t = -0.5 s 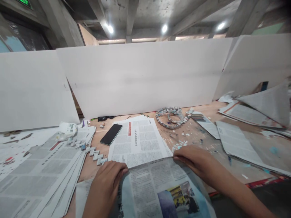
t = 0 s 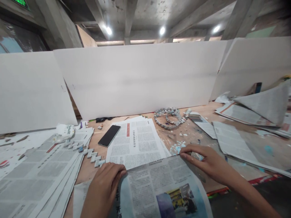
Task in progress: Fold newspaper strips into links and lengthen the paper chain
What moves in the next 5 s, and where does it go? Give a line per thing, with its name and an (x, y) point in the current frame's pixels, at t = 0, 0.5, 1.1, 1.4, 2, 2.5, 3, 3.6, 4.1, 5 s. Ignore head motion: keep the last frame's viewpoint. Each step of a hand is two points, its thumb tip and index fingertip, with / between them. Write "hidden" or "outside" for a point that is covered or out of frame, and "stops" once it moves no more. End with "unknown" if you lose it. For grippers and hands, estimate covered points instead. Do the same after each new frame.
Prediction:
folded newspaper sheet with blue headline band and photo: (152, 189) (155, 199) (150, 193) (157, 197) (160, 190) (163, 189) (169, 196) (164, 193) (159, 201) (142, 184)
left hand: (124, 173)/(125, 177) (139, 174)/(143, 177) (112, 173)/(113, 172) (141, 174)/(146, 171) (116, 173)/(117, 175) (108, 171)/(109, 171) (143, 173)/(146, 175) (132, 170)/(135, 162) (143, 175)/(148, 180) (107, 154)/(110, 157)
right hand: (182, 153)/(181, 156) (150, 173)/(148, 174) (157, 164)/(157, 171) (155, 169)/(154, 175) (165, 162)/(163, 167) (166, 162)/(164, 167) (162, 168)/(158, 173) (164, 164)/(162, 168) (159, 173)/(156, 178) (179, 156)/(172, 148)

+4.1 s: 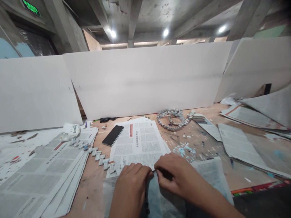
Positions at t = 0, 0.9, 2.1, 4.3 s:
folded newspaper sheet with blue headline band and photo: (161, 200) (145, 182) (144, 187) (145, 184)
left hand: (146, 174)/(150, 179) (111, 152)/(114, 156) (145, 154)/(146, 160) (148, 156)/(149, 160)
right hand: (161, 172)/(159, 177) (182, 156)/(175, 149) (165, 180)/(152, 176) (159, 169)/(155, 172)

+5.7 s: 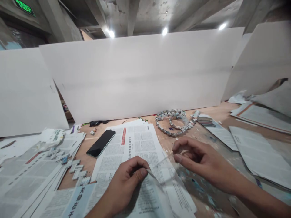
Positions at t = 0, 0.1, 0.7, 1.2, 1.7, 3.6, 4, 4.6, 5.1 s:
folded newspaper sheet with blue headline band and photo: (145, 199) (146, 198) (147, 198) (148, 197) (150, 196) hidden outside outside outside
clear plastic ruler: (167, 168) (167, 170) (167, 173) (168, 173) (166, 177) hidden hidden hidden hidden
right hand: (174, 154)/(174, 153) (175, 158)/(175, 157) (175, 164)/(175, 163) (178, 167)/(177, 165) (179, 173)/(175, 171) unknown

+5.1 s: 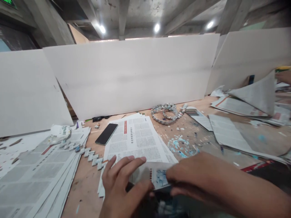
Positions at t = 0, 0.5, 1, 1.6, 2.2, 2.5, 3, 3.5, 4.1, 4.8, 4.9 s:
folded newspaper sheet with blue headline band and photo: (157, 185) (174, 186) (168, 182) (164, 177) (197, 168) (193, 168) (176, 166) (173, 161) (170, 158) (167, 156) (167, 157)
clear plastic ruler: hidden (165, 170) (153, 161) (140, 152) (149, 144) (153, 141) (146, 146) (146, 147) (140, 141) (137, 143) (137, 144)
left hand: (143, 181)/(149, 185) (133, 177)/(140, 181) (137, 166)/(145, 165) (132, 162)/(135, 170) (160, 148)/(165, 157) (153, 149)/(158, 155) (145, 145)/(146, 153) (143, 144)/(135, 152) (136, 137)/(131, 146) stops
right hand: (173, 191)/(175, 190) (168, 160)/(169, 160) (139, 161)/(148, 168) (139, 153)/(142, 159) (152, 137)/(160, 145) (157, 151)/(161, 146) (151, 159)/(158, 160) (152, 154)/(157, 158) (147, 145)/(155, 148) (144, 138)/(153, 141) (143, 138)/(151, 141)

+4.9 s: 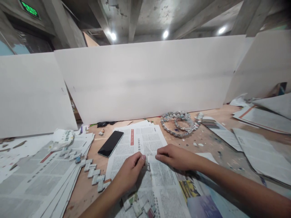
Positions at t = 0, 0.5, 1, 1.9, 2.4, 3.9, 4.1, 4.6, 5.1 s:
folded newspaper sheet with blue headline band and photo: (191, 191) (190, 187) (191, 187) (192, 187) (193, 187) (189, 187) (190, 187) (194, 193) (196, 200)
clear plastic ruler: (148, 165) (146, 161) (148, 163) (150, 166) (151, 164) (149, 165) (149, 166) (151, 171) (151, 184)
left hand: (146, 155)/(141, 166) (143, 154)/(139, 164) (145, 154)/(141, 165) (151, 157)/(147, 168) (149, 156)/(144, 166) (148, 157)/(144, 169) (149, 160)/(143, 171) (152, 163)/(145, 174) (149, 172)/(141, 184)
right hand: (156, 157)/(165, 162) (156, 152)/(164, 161) (157, 152)/(164, 160) (158, 150)/(164, 158) (159, 149)/(166, 157) (153, 145)/(154, 147) (153, 146)/(154, 147) stops

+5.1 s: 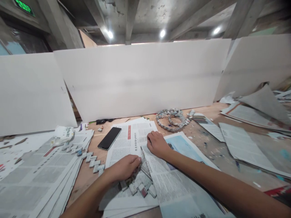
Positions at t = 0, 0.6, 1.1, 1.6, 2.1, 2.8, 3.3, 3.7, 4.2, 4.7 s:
folded newspaper sheet with blue headline band and photo: (182, 180) (187, 184) (187, 187) (188, 189) (188, 187) (189, 190) (188, 187) (187, 185) (185, 183) (179, 172)
clear plastic ruler: (145, 167) (147, 171) (146, 175) (150, 184) (152, 190) (152, 203) (149, 199) (150, 195) (149, 178) (141, 169)
left hand: (143, 158)/(136, 168) (149, 160)/(142, 174) (142, 163)/(139, 177) (149, 173)/(144, 188) (150, 177)/(148, 195) (151, 190)/(150, 209) (167, 206)/(158, 197) (164, 198)/(157, 186) (164, 185)/(159, 194) (152, 168)/(143, 163)
right hand: (149, 141)/(149, 140) (149, 142)/(149, 141) (148, 141)/(149, 141) (148, 145)/(150, 144) (149, 145)/(151, 144) (149, 140)/(150, 142) (149, 138)/(150, 140) (151, 136)/(153, 138) (150, 133)/(155, 138) (147, 124)/(151, 127)

